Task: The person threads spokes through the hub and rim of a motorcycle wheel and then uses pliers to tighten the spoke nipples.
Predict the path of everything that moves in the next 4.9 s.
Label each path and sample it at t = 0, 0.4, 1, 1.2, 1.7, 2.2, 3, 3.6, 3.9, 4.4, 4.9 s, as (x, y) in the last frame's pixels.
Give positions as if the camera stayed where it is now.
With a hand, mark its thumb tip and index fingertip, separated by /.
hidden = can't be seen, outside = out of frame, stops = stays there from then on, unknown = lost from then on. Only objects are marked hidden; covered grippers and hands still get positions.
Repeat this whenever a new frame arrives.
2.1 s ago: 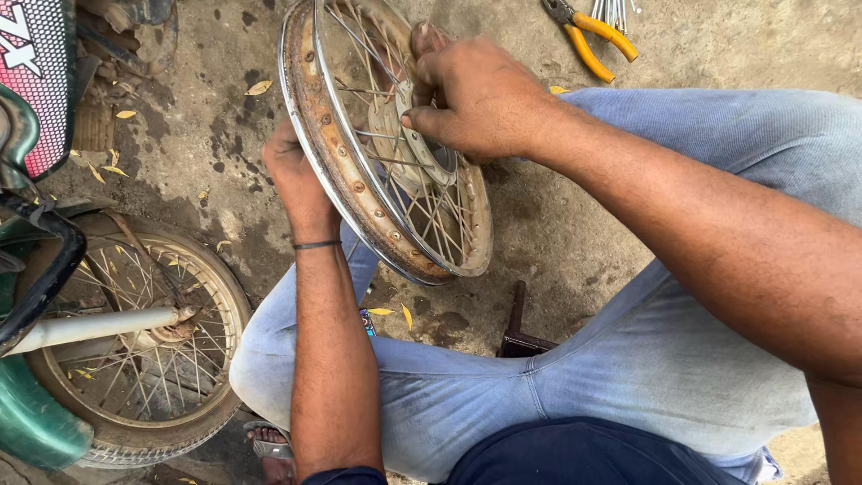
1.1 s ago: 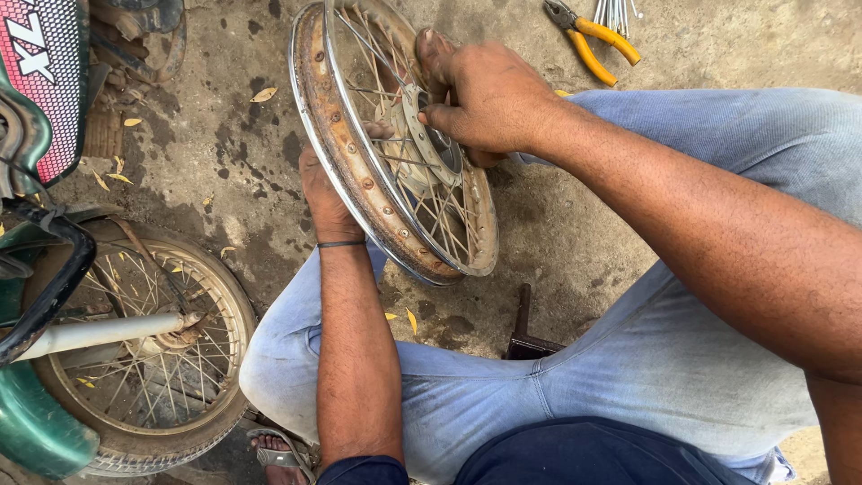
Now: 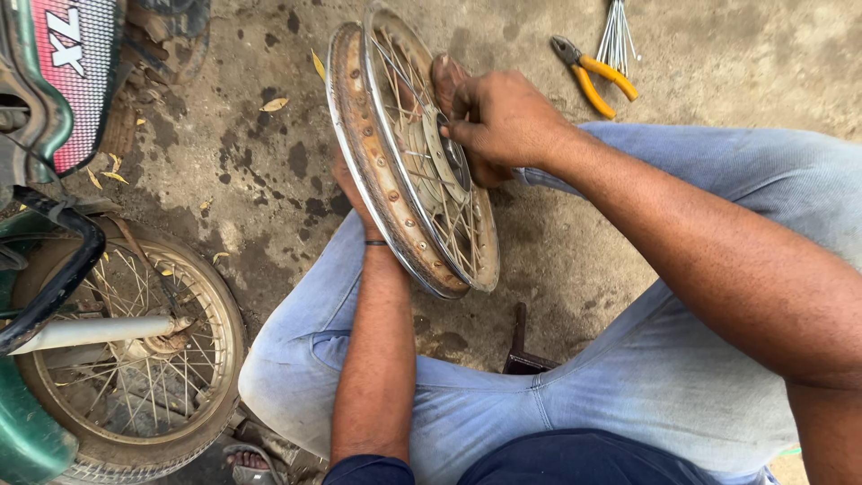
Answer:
rusty spoked motorcycle wheel: (415, 151) (422, 153) (416, 166) (405, 165) (417, 157) stops
left hand: (349, 142)/(365, 129) (353, 133)/(374, 122) (361, 146)/(375, 138) (356, 143)/(367, 131) (374, 141)/(363, 123) (378, 143)/(364, 127) (378, 141)/(371, 128) (336, 134)/(359, 125) (342, 144)/(382, 131) (374, 142)/(371, 132) (398, 150)/(403, 140)
right hand: (453, 134)/(466, 126) (455, 129)/(469, 122) (464, 133)/(475, 124) (472, 128)/(481, 123) (458, 151)/(469, 142) (469, 169)/(466, 150) (466, 168)/(467, 152) (466, 166)/(465, 151) (463, 168)/(465, 155) (462, 166)/(462, 149) (522, 121)/(525, 114)

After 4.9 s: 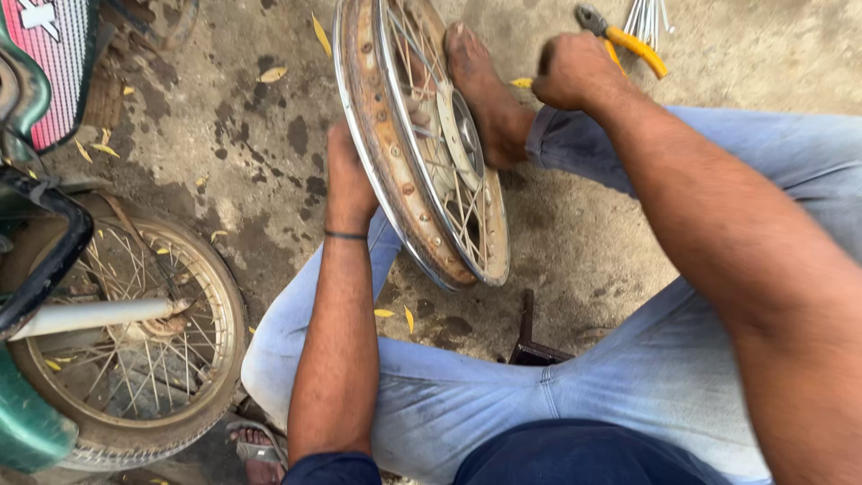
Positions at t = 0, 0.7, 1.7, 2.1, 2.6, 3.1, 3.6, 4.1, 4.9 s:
rusty spoked motorcycle wheel: (424, 135) (417, 132) (450, 128) (489, 131) (515, 107) (519, 109) (531, 92) (544, 104) (491, 143)
yellow-handled pliers: (617, 38) (595, 7) (402, 417) (516, 239) (515, 208) (518, 212) (524, 202) (525, 207) (515, 215)
left hand: (396, 125)/(402, 113) (373, 117)/(371, 100) (364, 93)/(388, 93) (459, 111)/(469, 87) (470, 88)/(508, 77) (491, 102)/(529, 73) (526, 94)/(541, 63) (558, 108)/(584, 63) (449, 125)/(499, 120)
right hand: (538, 85)/(542, 76) (613, 28)/(623, 8) (449, 337)/(444, 315) (548, 211)/(577, 206) (543, 214)/(553, 208) (552, 232)/(561, 176) (559, 231)/(574, 180) (547, 239)/(572, 226) (537, 268)/(555, 267)

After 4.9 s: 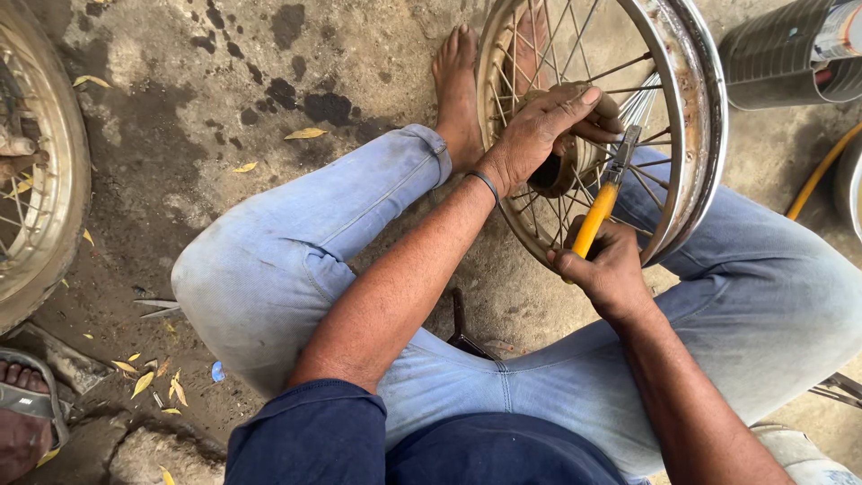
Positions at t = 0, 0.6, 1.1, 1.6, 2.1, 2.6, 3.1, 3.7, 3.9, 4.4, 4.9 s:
rusty spoked motorcycle wheel: (602, 128) (599, 132) (592, 123) (602, 136) (602, 137) (589, 130) (567, 142) (619, 145) (609, 139) (636, 144) (629, 148)
yellow-handled pliers: (605, 193) (582, 195) (568, 194) (570, 218) (547, 299) (839, 183) (737, 199) (704, 269) (632, 216) (634, 200) (648, 201)
left hand: (589, 92)/(611, 115) (615, 122)/(617, 135) (636, 129)/(628, 103) (600, 146)/(597, 127) (582, 124)/(578, 100) (569, 108)/(563, 88) (544, 134)/(546, 122) (634, 140)/(639, 136) (603, 124)/(609, 127) (619, 142)/(640, 126) (639, 152)/(660, 129)
right hand: (551, 255)/(565, 259) (540, 253)/(553, 250) (530, 229)/(537, 210) (528, 256)/(541, 242) (565, 331)/(580, 300) (797, 205)/(749, 249) (690, 226)/(670, 268) (643, 263)/(638, 246) (592, 259)/(593, 231) (606, 238)/(632, 217) (611, 233)/(639, 223)

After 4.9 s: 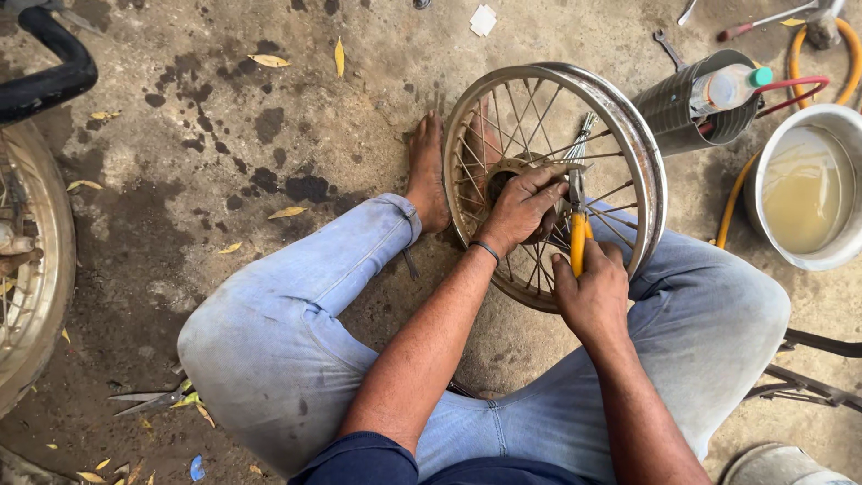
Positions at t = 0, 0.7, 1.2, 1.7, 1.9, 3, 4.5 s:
yellow-handled pliers: (579, 224) (574, 224) (583, 232) (557, 255) (572, 294) (658, 160) (673, 159)
left hand: (564, 188)/(574, 168) (557, 196)/(571, 187) (537, 199)/(563, 184) (563, 197)/(562, 184) (566, 196)/(571, 172) (560, 194)/(568, 175) (556, 191)/(553, 180)
right hand: (558, 255)/(578, 243) (554, 259)/(588, 248) (562, 267)/(563, 249) (542, 275)/(536, 255) (565, 324)/(548, 288) (640, 166)/(629, 156) (643, 159)/(635, 162)

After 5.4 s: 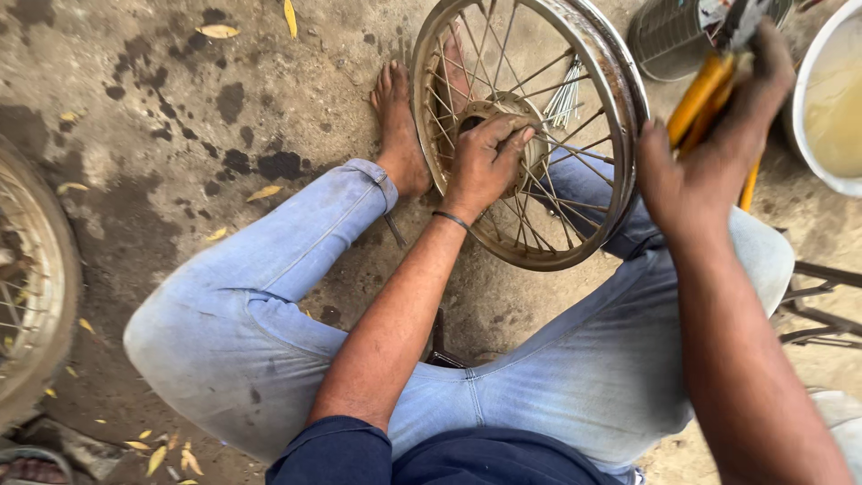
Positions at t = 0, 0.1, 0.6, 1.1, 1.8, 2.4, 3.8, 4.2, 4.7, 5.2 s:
rusty spoked motorcycle wheel: (531, 128) (528, 129) (536, 126) (532, 126) (523, 137) (534, 215) (478, 226) (453, 147) (431, 169) (405, 185)
yellow-handled pliers: (714, 88) (642, 150) (559, 156) (560, 141) (643, 181) (590, 219) (559, 194) (613, 77) (593, 116) (555, 139)
left hand: (532, 131)/(534, 120) (534, 126)/(534, 121) (527, 146)/(541, 119) (521, 150)/(543, 133) (549, 151)/(564, 115) (382, 351)/(375, 338) (492, 208)/(385, 140) (483, 202)/(428, 152) (387, 116)/(371, 102) (384, 118)/(357, 96)
right hand: (660, 133)/(746, 52) (609, 189)/(671, 131) (548, 209)/(562, 134) (545, 206)/(573, 139) (618, 194)/(634, 184) (557, 247)/(606, 237) (531, 208)/(533, 200) (602, 114)/(588, 66) (593, 143)/(596, 125) (562, 178)/(572, 164)

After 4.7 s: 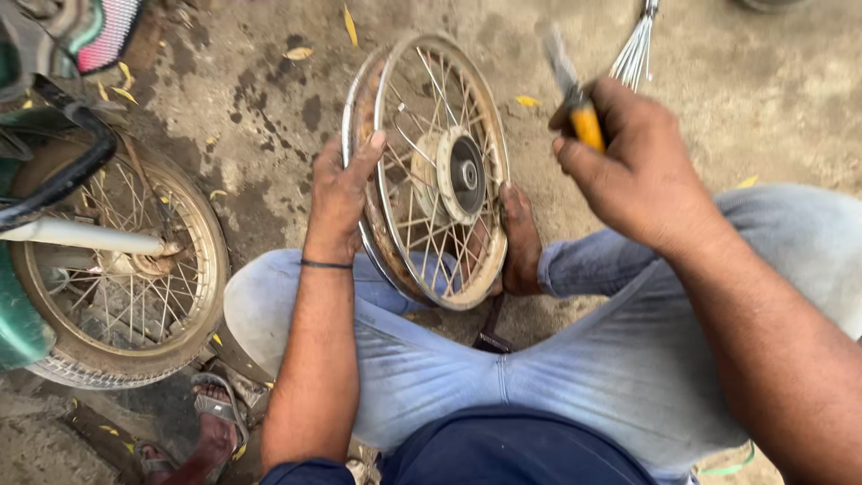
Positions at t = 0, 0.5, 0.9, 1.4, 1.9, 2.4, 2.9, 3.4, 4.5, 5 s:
rusty spoked motorcycle wheel: (427, 172) (428, 186) (417, 187) (421, 184) (437, 188) (434, 182) (422, 185) (451, 218) (435, 191) (428, 184)
yellow-handled pliers: (579, 108) (554, 132) (537, 158) (529, 163) (507, 218) stops
left hand: (378, 133)/(374, 119) (399, 129)/(381, 111) (381, 133)/(380, 123) (389, 136)/(396, 136) (375, 136)/(398, 115) (438, 144)/(376, 96) (388, 130)/(313, 89) (427, 150)/(388, 136) (409, 150)/(416, 141) (403, 139)/(411, 122)
right hand: (553, 140)/(561, 121) (543, 174)/(560, 158) (527, 193)/(548, 170) (526, 197)/(540, 167) (447, 123)/(461, 131) (449, 150)/(453, 133) (454, 137)/(464, 120) (476, 174)/(470, 167) (460, 136)/(459, 126) (451, 117)/(449, 110)

